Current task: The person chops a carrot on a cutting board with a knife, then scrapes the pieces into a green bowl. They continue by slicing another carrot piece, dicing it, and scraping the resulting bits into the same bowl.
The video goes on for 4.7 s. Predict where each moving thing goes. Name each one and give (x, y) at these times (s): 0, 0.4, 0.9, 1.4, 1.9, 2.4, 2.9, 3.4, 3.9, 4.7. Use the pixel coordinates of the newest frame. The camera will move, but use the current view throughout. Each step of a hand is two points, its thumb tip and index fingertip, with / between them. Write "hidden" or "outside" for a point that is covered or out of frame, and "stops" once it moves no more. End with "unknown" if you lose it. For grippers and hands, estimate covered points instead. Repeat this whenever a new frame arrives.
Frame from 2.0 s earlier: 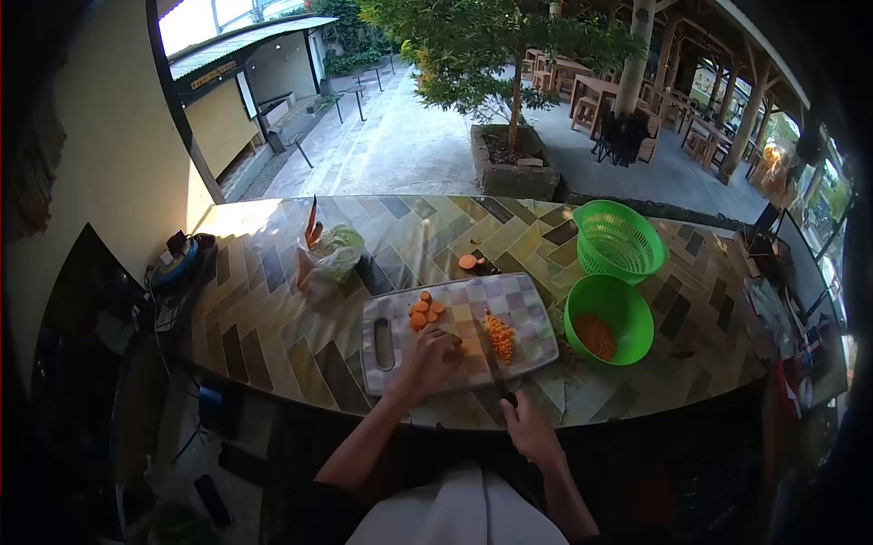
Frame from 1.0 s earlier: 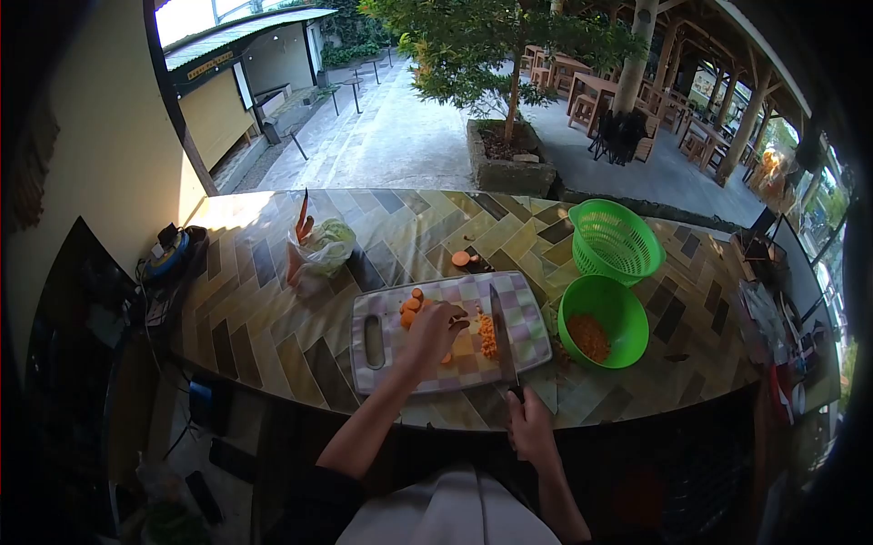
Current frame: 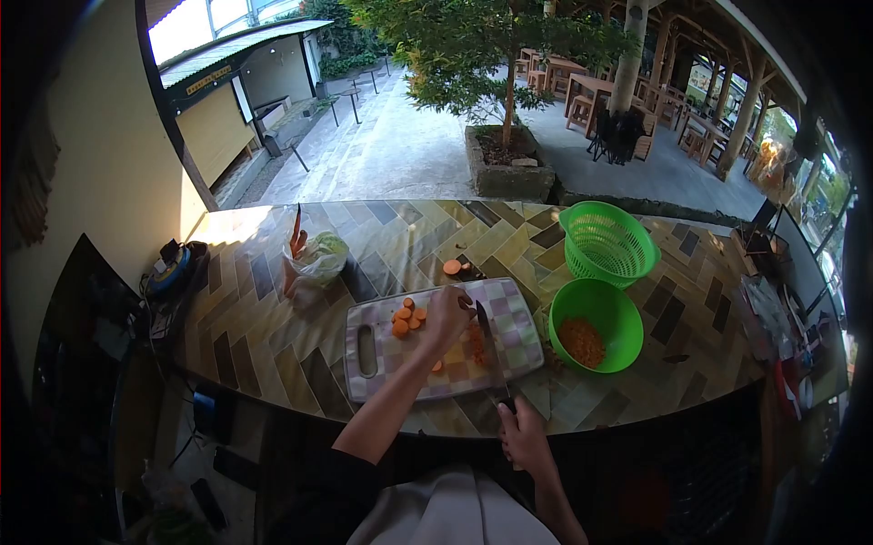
kitchen knife with black handle: (495, 365) (488, 377) (471, 378) (465, 380) (464, 380) (461, 375) (459, 372) (483, 360) (500, 384) (494, 374)
small carrot piece: (468, 307) (457, 345) (452, 347) (446, 345) (449, 347) (448, 353) (448, 353) hidden hidden hidden
left hand: (469, 310)/(467, 303) (448, 345)/(452, 339) (448, 350)/(447, 343) (450, 352)/(443, 342) (449, 354)/(442, 347) (448, 356)/(442, 349) (446, 355)/(442, 347) (452, 341)/(441, 330) (488, 351)/(470, 300) (434, 364)/(429, 351)
right hand: (498, 408)/(504, 417) (490, 401)/(496, 408) (478, 418)/(486, 420) (470, 420)/(484, 421) (468, 416)/(480, 417) (466, 412)/(478, 415) (464, 408)/(479, 408) (495, 404)/(508, 396) (511, 426)/(525, 415) (508, 421)/(513, 428)

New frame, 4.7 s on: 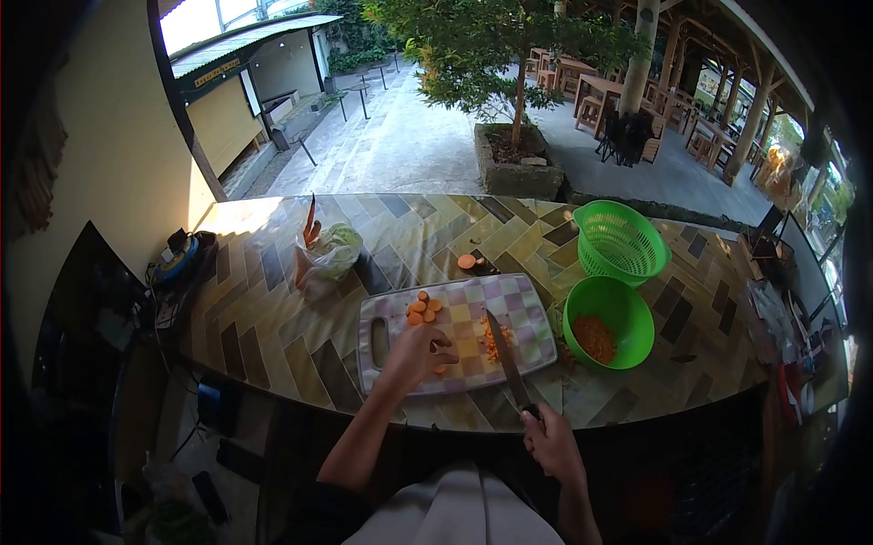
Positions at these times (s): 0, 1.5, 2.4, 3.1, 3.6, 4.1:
kitchen knife with black handle: (510, 368) (475, 364) (470, 366) (469, 366) (467, 366) (464, 355)
bunch of carrot slices and strips: (439, 368) (458, 345) stops
left hand: (450, 357)/(445, 345) (452, 358)/(461, 351) stops
right hand: (524, 415)/(527, 423) (484, 402)/(494, 405) (474, 404)/(487, 404) (471, 403)/(485, 402) (470, 397)/(484, 394) (467, 382)/(478, 381)

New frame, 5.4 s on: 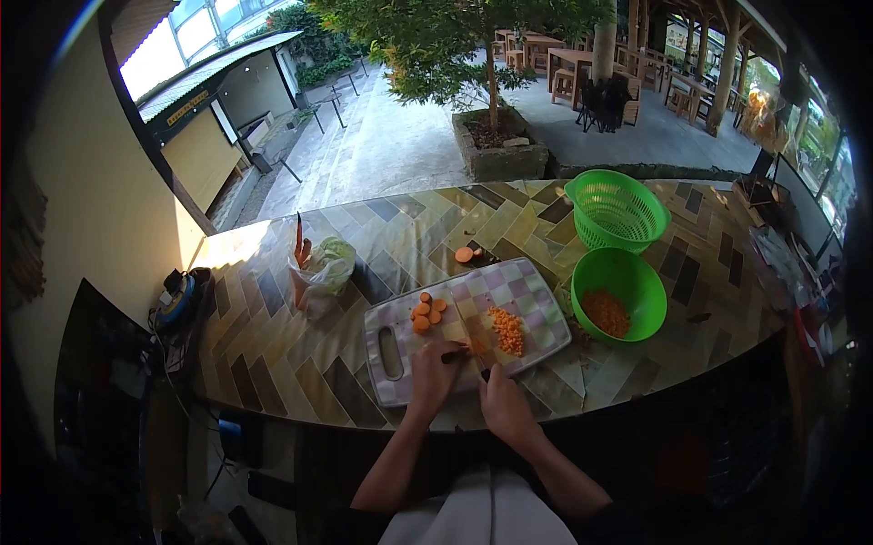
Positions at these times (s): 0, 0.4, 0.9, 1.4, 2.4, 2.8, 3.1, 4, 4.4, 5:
kitchen knife with black handle: (473, 353) (471, 351) (474, 360) (473, 350) (473, 347) (482, 357) (499, 376) (507, 389) (531, 369) (554, 357)
left hand: (465, 354)/(463, 345) (462, 354)/(462, 346) (461, 355)/(463, 347) (467, 355)/(464, 349) (465, 355)/(466, 345) (461, 343)/(457, 327) (490, 361)/(494, 352) (477, 366)/(485, 359) (466, 325)/(469, 320) (475, 354)/(482, 343)
right hand: (479, 380)/(492, 376) (478, 380)/(492, 375) (481, 389)/(494, 387) (478, 377)/(491, 374) (482, 385)/(497, 377) (501, 394)/(518, 383) (511, 404)/(529, 388) (524, 416)/(544, 405) (560, 417)/(573, 408) (577, 405)/(583, 409)

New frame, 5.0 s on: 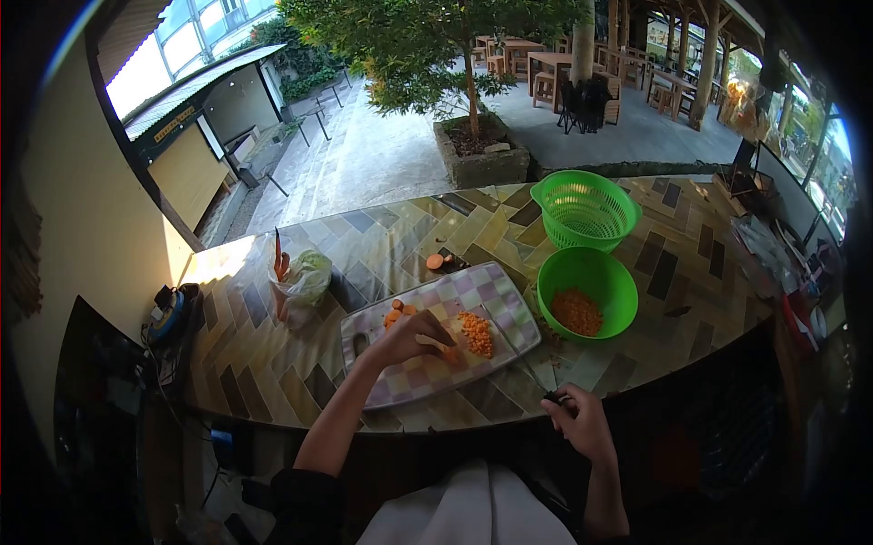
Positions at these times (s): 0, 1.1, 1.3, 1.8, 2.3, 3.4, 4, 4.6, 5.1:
kitchen knife with black handle: (520, 357) (518, 364) (497, 382) (487, 382) (483, 382) (499, 379) stops
right hand: (544, 404)/(553, 407) (540, 411)/(549, 412) (528, 420)/(539, 420) (514, 424)/(527, 427) (506, 421)/(519, 418) (525, 420)/(533, 423) (526, 420)/(533, 421) stops

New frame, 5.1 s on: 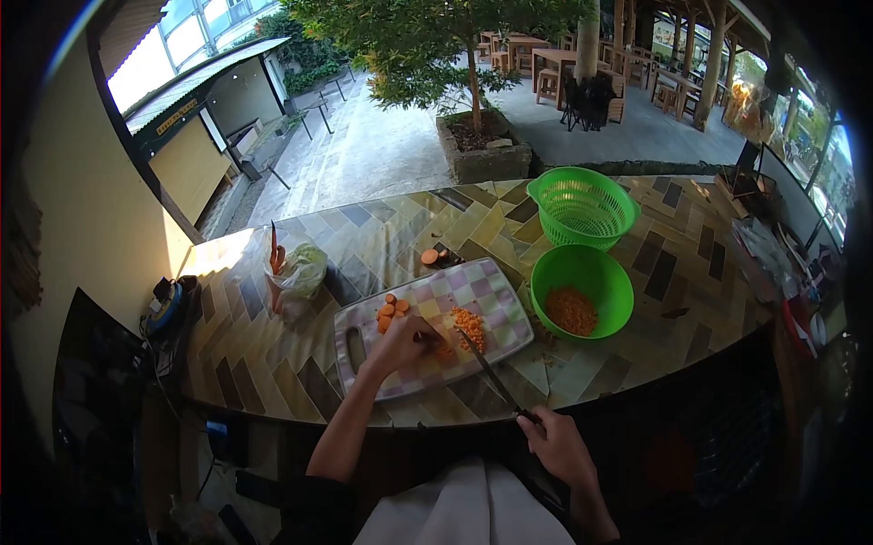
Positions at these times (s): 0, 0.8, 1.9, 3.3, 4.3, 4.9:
kitchen knife with black handle: (494, 377) (485, 381) (475, 378) (469, 376) stops
right hand: (521, 420)/(528, 423) (511, 417)/(524, 422) (505, 413)/(516, 412) (488, 411)/(502, 414) stops

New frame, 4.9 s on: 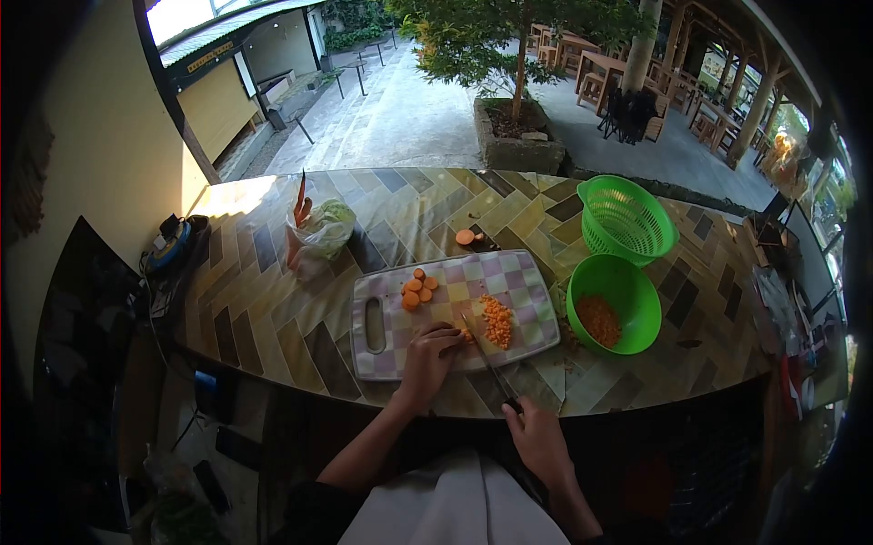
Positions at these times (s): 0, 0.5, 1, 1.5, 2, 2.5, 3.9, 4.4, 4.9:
kitchen knife with black handle: (491, 367) (487, 366) (484, 366) (478, 354) (477, 353) (476, 355) (476, 352) (470, 358) (493, 349)
right hand: (505, 407)/(517, 410) (507, 406)/(517, 416) (499, 409)/(513, 414) (494, 397)/(508, 402) (491, 387)/(504, 396) (492, 394)/(506, 403) (491, 394)/(505, 401) (485, 399)/(501, 405) (505, 392)/(521, 401)

